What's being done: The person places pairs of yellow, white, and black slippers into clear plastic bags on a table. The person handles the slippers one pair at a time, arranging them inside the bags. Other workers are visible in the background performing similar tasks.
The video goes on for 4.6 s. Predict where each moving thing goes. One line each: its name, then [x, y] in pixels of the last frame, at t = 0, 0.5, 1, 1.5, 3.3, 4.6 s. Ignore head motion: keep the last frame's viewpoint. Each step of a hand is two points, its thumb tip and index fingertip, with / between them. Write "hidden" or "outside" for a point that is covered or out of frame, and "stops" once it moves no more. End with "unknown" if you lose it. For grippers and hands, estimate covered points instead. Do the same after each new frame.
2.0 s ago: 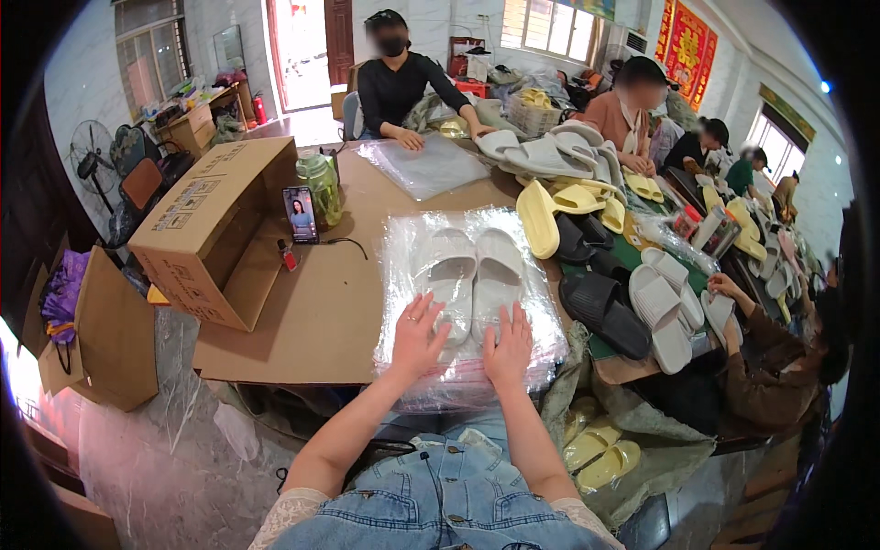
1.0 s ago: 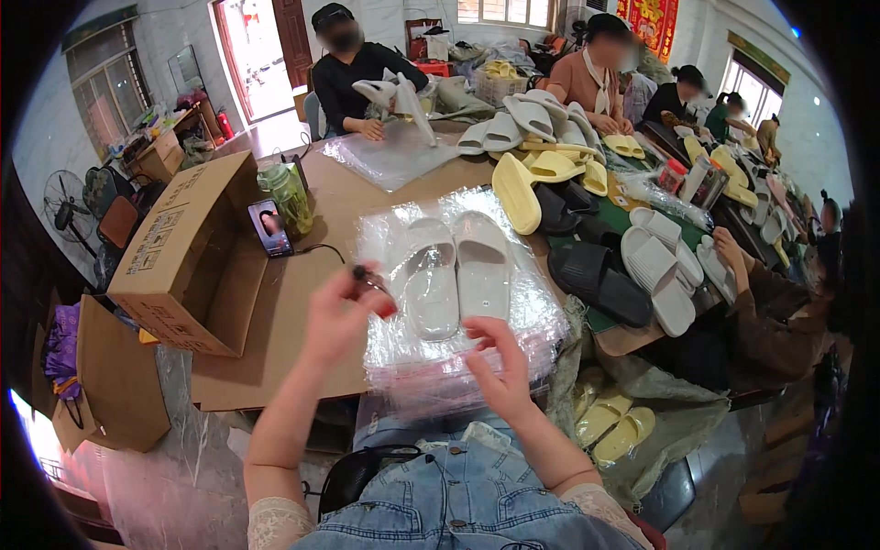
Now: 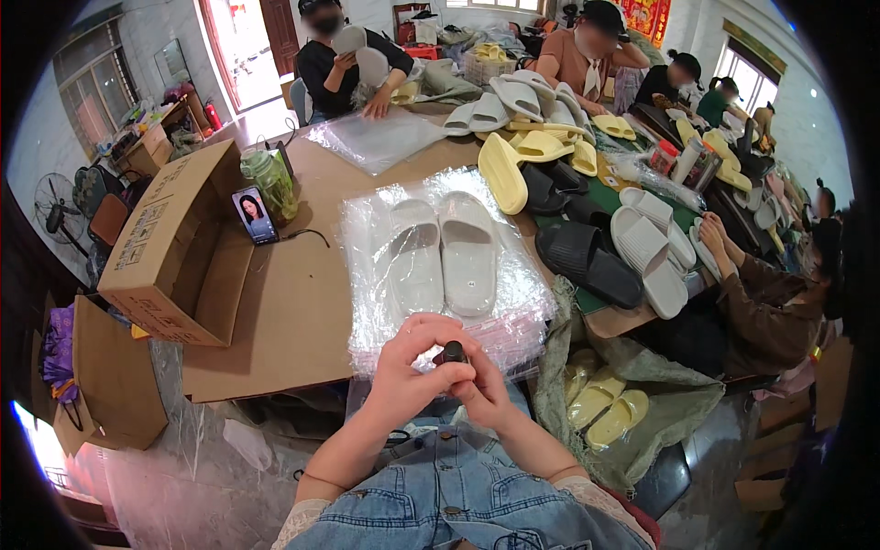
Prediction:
small red-labelled bottle: [452, 371] [459, 379] [463, 373] [495, 355] [740, 498] [600, 527]
small black bottle cap: [452, 352] [450, 353] [451, 351] [374, 319] hidden hidden
left hand: [467, 369]/[465, 345] [451, 370]/[458, 334] [458, 378]/[461, 340] [388, 331]/[371, 312] [397, 308]/[398, 310] [421, 320]/[420, 314]
right hand: [453, 387]/[441, 342] [464, 387]/[435, 368] [471, 384]/[444, 361] [476, 382]/[484, 336] [652, 521]/outside outside

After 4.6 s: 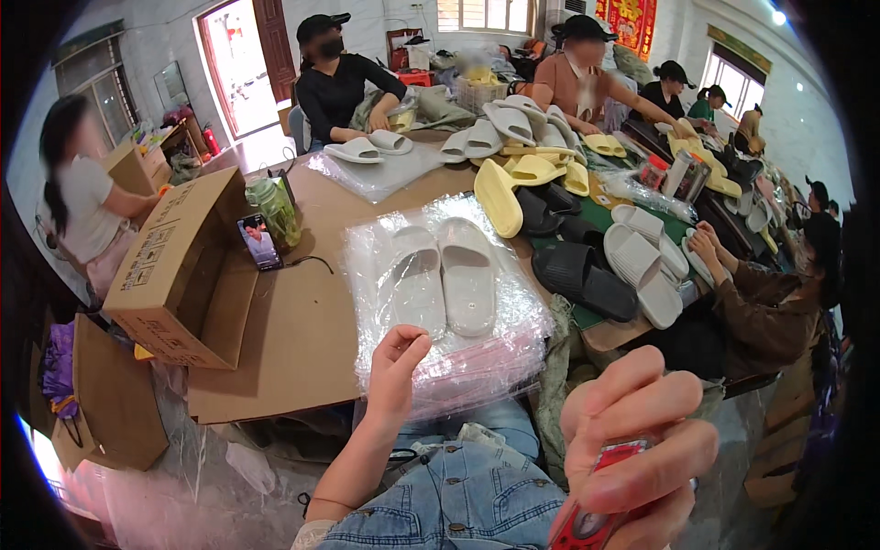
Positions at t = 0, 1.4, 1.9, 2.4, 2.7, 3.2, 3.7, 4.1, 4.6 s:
small red-labelled bottle: [605, 495] [784, 438] [741, 438] [665, 430] [595, 415] hidden hidden hidden [420, 343]
left hand: [423, 341]/[422, 336] [427, 345]/[424, 339] [431, 347]/[431, 341] [432, 347]/[431, 341] [425, 345]/[423, 340] [401, 345]/[402, 343] [404, 345]/[406, 345] [400, 347]/[403, 344] [367, 338]/[358, 314]

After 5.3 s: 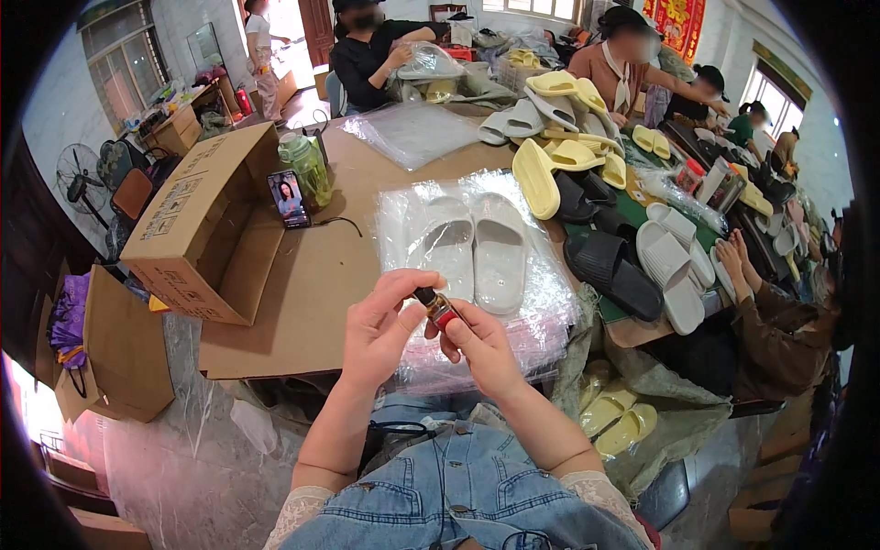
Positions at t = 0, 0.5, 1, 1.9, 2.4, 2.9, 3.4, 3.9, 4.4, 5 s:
small red-labelled bottle: [441, 313] [440, 313] [442, 322] [339, 270] [277, 252] stops
small black bottle cap: [425, 294] [426, 295] [425, 293] [297, 247] [268, 236] stops
bagged pair of white slippers: [473, 252] [473, 252] [473, 252] [473, 252] [473, 252] [464, 257] [464, 258] [540, 353] [625, 421] hidden
left hand: [431, 309]/[433, 280] [420, 300]/[425, 273] [427, 297]/[434, 282] [328, 249]/[335, 249] [272, 236]/[268, 232] [274, 236]/[266, 234] [441, 260]/[432, 238] [454, 293]/[442, 261] [451, 293]/[442, 270] [450, 295]/[443, 274]
right hand: [446, 321]/[428, 304] [446, 319]/[427, 303] [451, 315]/[426, 312] [453, 290]/[460, 268] [501, 270]/[509, 272] [452, 247]/[474, 250] [462, 246]/[471, 249] [560, 354]/[568, 353] [645, 409]/[652, 409] [611, 233]/[621, 219]

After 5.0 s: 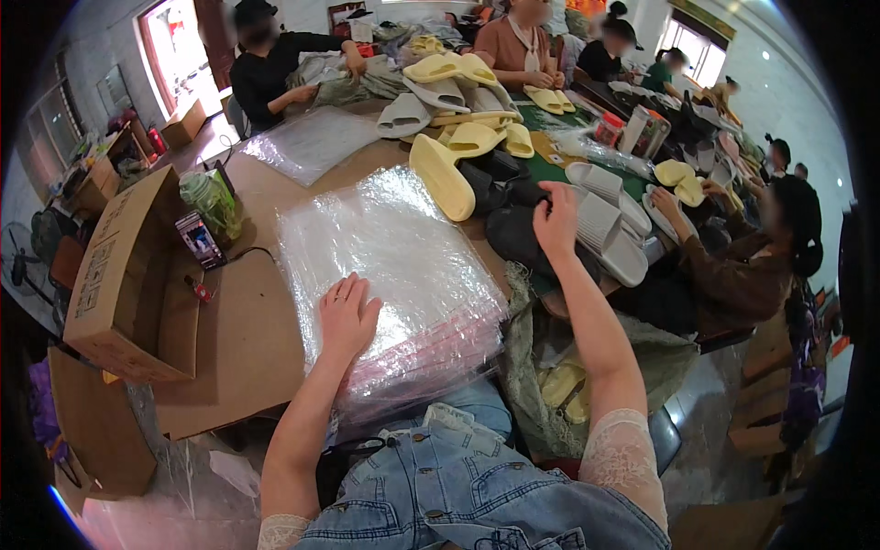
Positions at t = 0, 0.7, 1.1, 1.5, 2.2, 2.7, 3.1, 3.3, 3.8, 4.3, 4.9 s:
yellow slipper: [441, 177] [470, 95] [460, 95] [382, 163] [418, 230] [398, 226] [400, 218] [407, 205] [432, 264] [445, 247] [452, 280]
yellow slipper: [474, 140] [431, 140] [402, 140] [346, 266] [354, 269] [362, 268] [363, 263] [377, 251] [389, 297] [399, 273] [523, 284]
left hand: [375, 303]/[364, 283] [379, 303]/[366, 283] [379, 300]/[352, 269] [381, 311]/[351, 274] [350, 287]/[334, 261] [354, 285]/[343, 268] [355, 285]/[352, 277] [355, 287]/[359, 288] [359, 295]/[361, 291] [361, 295]/[362, 293] [381, 323]/[377, 302]
right hand: [531, 204]/[539, 188] [507, 120]/[502, 123] [566, 97]/[547, 89] [461, 164]/[445, 174] [482, 236]/[470, 256] [398, 254]/[423, 247] [371, 235]/[392, 233] [391, 216]/[403, 220] [401, 287]/[414, 267] [413, 247]/[432, 261] [539, 277]/[524, 282]

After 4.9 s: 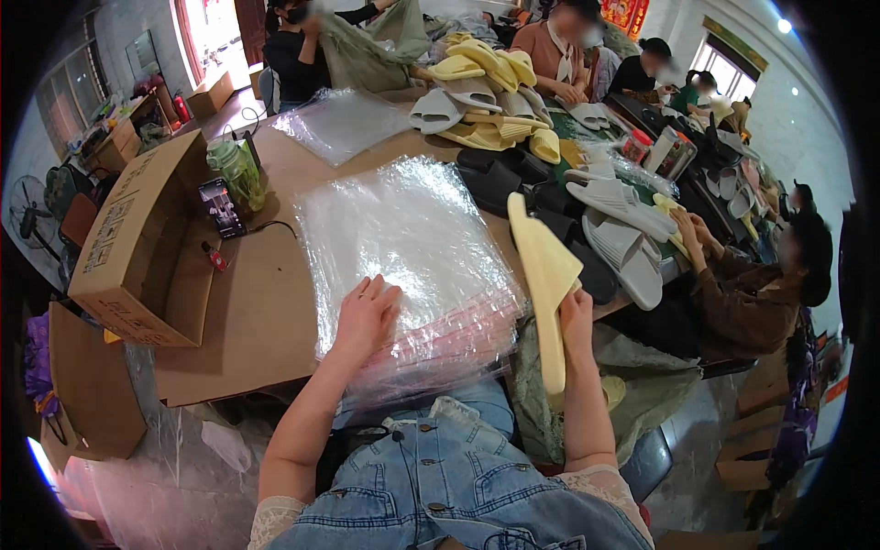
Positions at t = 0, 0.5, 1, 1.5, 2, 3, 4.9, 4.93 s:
yellow slipper: [476, 274] [481, 312] [487, 313] [441, 266] [453, 273] [445, 267] [588, 407] [588, 407]
yellow slipper: [545, 286] [434, 364] [436, 346] [379, 268] [394, 277] [392, 279] [567, 393] [567, 393]
clear plastic bag: [408, 261] [411, 259] [410, 262] [422, 263] [422, 267] [415, 269] [577, 399] [577, 399]
left hand: [398, 310]/[396, 288] [384, 275]/[392, 263] [428, 306]/[437, 282] [436, 331]/[455, 305] [404, 315]/[405, 276] [381, 276]/[365, 246] stops
right hand: [560, 280]/[544, 284] [460, 353]/[483, 359] [449, 327]/[473, 342] [405, 280]/[416, 285] [424, 342]/[428, 301] [405, 279]/[436, 275] [544, 373]/[553, 375] [547, 364]/[554, 366]

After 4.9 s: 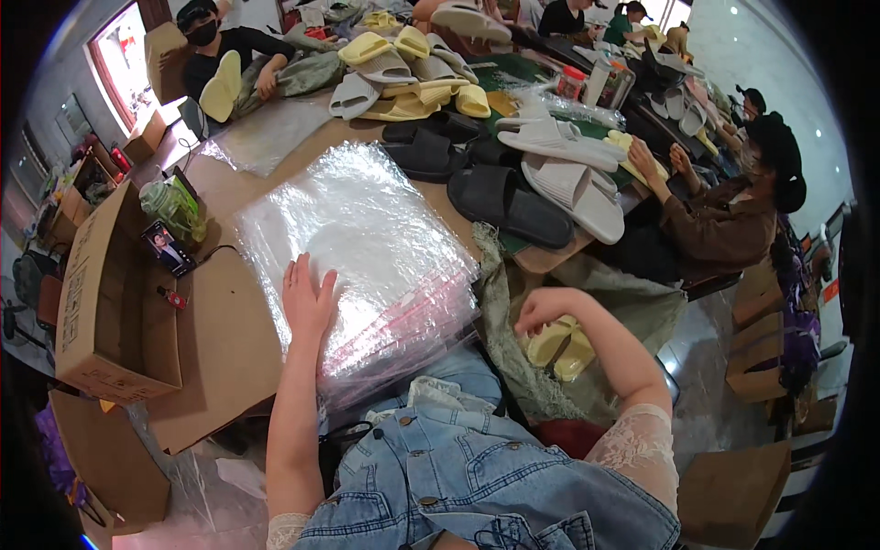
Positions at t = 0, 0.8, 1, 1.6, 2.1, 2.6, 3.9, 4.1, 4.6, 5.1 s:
pair of black slippers: [509, 205] [494, 187] [500, 165] [356, 247] [360, 254] [442, 282] [390, 316] [367, 290] [337, 227] [342, 250]
left hand: [332, 275]/[306, 255] [335, 277]/[309, 259] [335, 277]/[309, 259] [335, 280]/[312, 257] [330, 286]/[312, 261] [377, 320]/[348, 269] [385, 302]/[400, 274] [378, 309]/[395, 282] [356, 318]/[371, 286] [302, 373]/[298, 318]
right hand: [518, 320]/[527, 321] [514, 166]/[501, 153] [512, 140]/[502, 134] [369, 215]/[381, 192] [350, 238]/[373, 234] [454, 261]/[463, 262] [386, 307]/[396, 299] [364, 296]/[368, 285] [328, 223]/[345, 219] [475, 308]/[455, 298]

